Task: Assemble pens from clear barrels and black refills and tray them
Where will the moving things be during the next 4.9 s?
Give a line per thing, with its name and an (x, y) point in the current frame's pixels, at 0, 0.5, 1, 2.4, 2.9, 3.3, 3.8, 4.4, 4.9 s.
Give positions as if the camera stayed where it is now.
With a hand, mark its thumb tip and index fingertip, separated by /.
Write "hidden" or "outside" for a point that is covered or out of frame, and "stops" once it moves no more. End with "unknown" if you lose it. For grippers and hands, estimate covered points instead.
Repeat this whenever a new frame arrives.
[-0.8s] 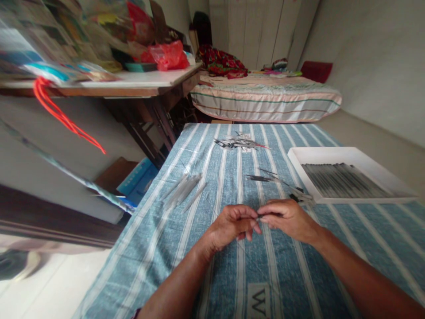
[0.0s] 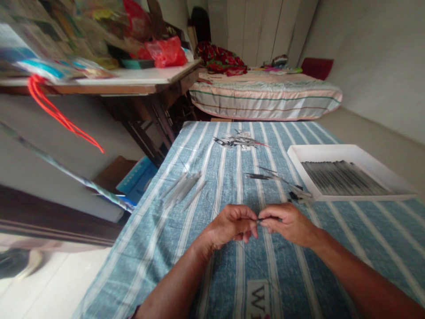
clear pen barrel: (251, 221) (251, 221) (251, 221) (254, 218) (245, 215) (242, 216) (242, 207) stops
small black pen end cap: (260, 221) hidden hidden (265, 212) (256, 199) (247, 193) (222, 186) stops
left hand: (259, 224)/(257, 223) (261, 229)/(258, 223) (262, 229)/(259, 223) (262, 222)/(259, 228) (257, 210)/(250, 220) (254, 204)/(246, 212) (241, 194)/(238, 194) (243, 196)/(239, 199) (243, 196)/(239, 199)
right hand: (260, 222)/(260, 228) (258, 217)/(268, 232) (259, 219)/(266, 229) (271, 203)/(279, 216) (301, 197)/(298, 195) (284, 211)/(283, 212) (269, 235)/(275, 237) (261, 228)/(264, 232) (259, 220)/(262, 230)

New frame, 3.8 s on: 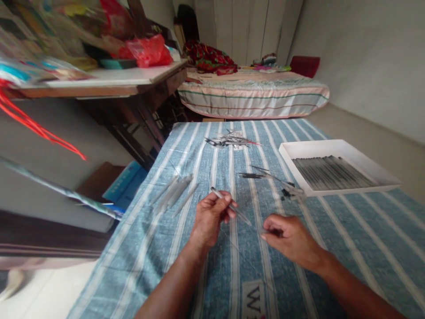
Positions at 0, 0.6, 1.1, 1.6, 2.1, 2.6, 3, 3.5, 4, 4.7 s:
clear pen barrel: (234, 209) (236, 210) (236, 207) (278, 182) (349, 162) hidden hidden hidden hidden hidden
small black pen end cap: (212, 189) (214, 191) (213, 191) (287, 167) (333, 151) hidden hidden hidden hidden hidden
clear pen barrel: hidden hidden hidden hidden hidden hidden hidden hidden (216, 194) (231, 207)
black pen refill: hidden hidden hidden hidden hidden hidden hidden (262, 171) (269, 170) (253, 202)
left hand: (233, 196)/(230, 197) (235, 198)/(231, 202) (235, 198)/(231, 201) (233, 192)/(230, 193) (200, 186)/(196, 185) (192, 188)/(188, 189) (191, 194)/(188, 192) (193, 195)/(194, 196) (219, 197)/(221, 191) (238, 210)/(240, 206)
right hand: (263, 235)/(268, 237) (254, 229)/(257, 233) (252, 222)/(255, 231) (281, 192)/(283, 198) (358, 167)/(359, 172) (350, 168)/(352, 175) (283, 178)/(286, 183) (280, 179)/(278, 182) (279, 176)/(279, 180) (267, 201)/(271, 208)

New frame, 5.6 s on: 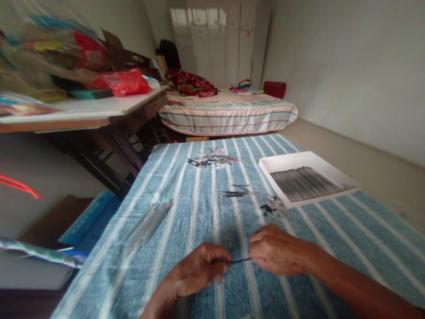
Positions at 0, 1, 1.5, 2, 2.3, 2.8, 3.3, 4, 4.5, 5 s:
clear pen barrel: (224, 263) (231, 247) (231, 252) (229, 253) (230, 254) (230, 254) (231, 255) (232, 256) (234, 257) (230, 253)
left hand: (231, 271)/(234, 274) (232, 253)/(238, 246) (235, 257)/(239, 253) (235, 257)/(236, 258) (236, 258)/(236, 259) (236, 262)/(236, 267) (237, 260)/(238, 264) (239, 264)/(240, 269) (240, 265)/(241, 271) (241, 258)/(239, 259)
right hand: (253, 260)/(264, 267) (265, 220)/(262, 224) (245, 247)/(241, 251) (241, 249)/(236, 256) (240, 251)/(236, 257) (239, 254)/(252, 269) (238, 255)/(246, 261) (240, 257)/(250, 269) (240, 255)/(251, 267) (267, 227)/(268, 229)

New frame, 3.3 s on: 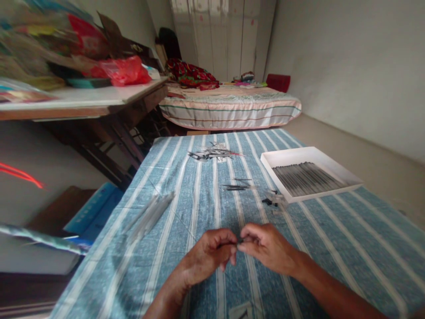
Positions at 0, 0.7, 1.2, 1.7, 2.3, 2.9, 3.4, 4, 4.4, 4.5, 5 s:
clear pen barrel: (231, 245) (233, 246) (234, 247) (230, 243) (221, 239) (209, 240) (208, 239) (209, 239) (212, 242) stops
small black pen end cap: hidden hidden hidden (241, 241) (230, 222) (191, 212) (189, 212) (189, 213) (194, 214) (194, 214) (199, 212)
left hand: (237, 250)/(238, 254) (239, 254)/(240, 259) (240, 255)/(241, 260) (241, 248)/(240, 249) (232, 234)/(230, 229) (203, 215)/(201, 209) (199, 214)/(198, 211) (201, 215)/(199, 213) (206, 215)/(202, 215) (207, 215)/(203, 215) (211, 213)/(207, 217)
right hand: (239, 245)/(246, 251) (240, 247)/(250, 259) (240, 245)/(250, 257) (267, 220)/(268, 221) (257, 235)/(253, 236) (226, 270)/(228, 263) (227, 268)/(226, 261) (226, 263)/(227, 256) stops

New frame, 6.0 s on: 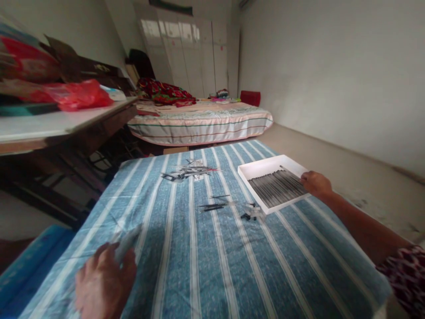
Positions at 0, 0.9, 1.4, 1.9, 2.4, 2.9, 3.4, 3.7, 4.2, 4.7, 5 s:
clear pen barrel: hidden (145, 249) (176, 258) (180, 256) (184, 259) (191, 262) (192, 262) (195, 266) (189, 266) (193, 265) (196, 268)
black pen refill: hidden hidden (221, 202) (216, 206) (214, 231) (210, 238) (213, 238) (210, 248) hidden hidden hidden
left hand: (132, 249)/(129, 242) (151, 257)/(154, 256) (179, 262)/(185, 254) (186, 264)/(191, 258) (188, 260)/(195, 255) (193, 265)/(201, 272) (195, 265)/(199, 280) (198, 269)/(201, 287) (193, 268)/(203, 267) (196, 267)/(206, 261) (199, 271)/(208, 267)
right hand: (301, 178)/(302, 183) (265, 210)/(264, 214) (232, 206)/(234, 210) (227, 207)/(227, 210) (223, 227)/(228, 231) (228, 229)/(229, 235) (230, 228)/(233, 234) (226, 237)/(230, 242) (220, 288)/(219, 289) (249, 219)/(251, 222) (240, 228)/(242, 232)

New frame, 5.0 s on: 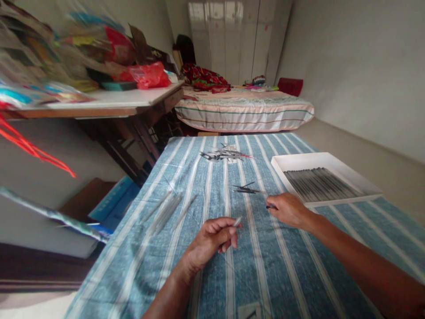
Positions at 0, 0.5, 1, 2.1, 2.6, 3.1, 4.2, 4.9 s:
clear pen barrel: (233, 227) (244, 233) (245, 236) (246, 240) (247, 238) (248, 239) (241, 227) (232, 224)
small black pen end cap: hidden (255, 226) (254, 230) hidden (256, 234) (255, 235) (249, 218) (240, 206)
left hand: (237, 229)/(242, 230) (245, 240)/(250, 241) (246, 242)/(250, 245) (248, 245)/(248, 259) (248, 245)/(248, 258) (249, 246)/(249, 258) (247, 235)/(245, 243) (241, 224)/(240, 225)
right hand: (270, 209)/(271, 213) (256, 228)/(257, 232) (255, 232)/(254, 237) (253, 236)/(262, 244) (254, 239)/(257, 242) (253, 238)/(259, 245) (255, 230)/(261, 239) (292, 210)/(291, 212)

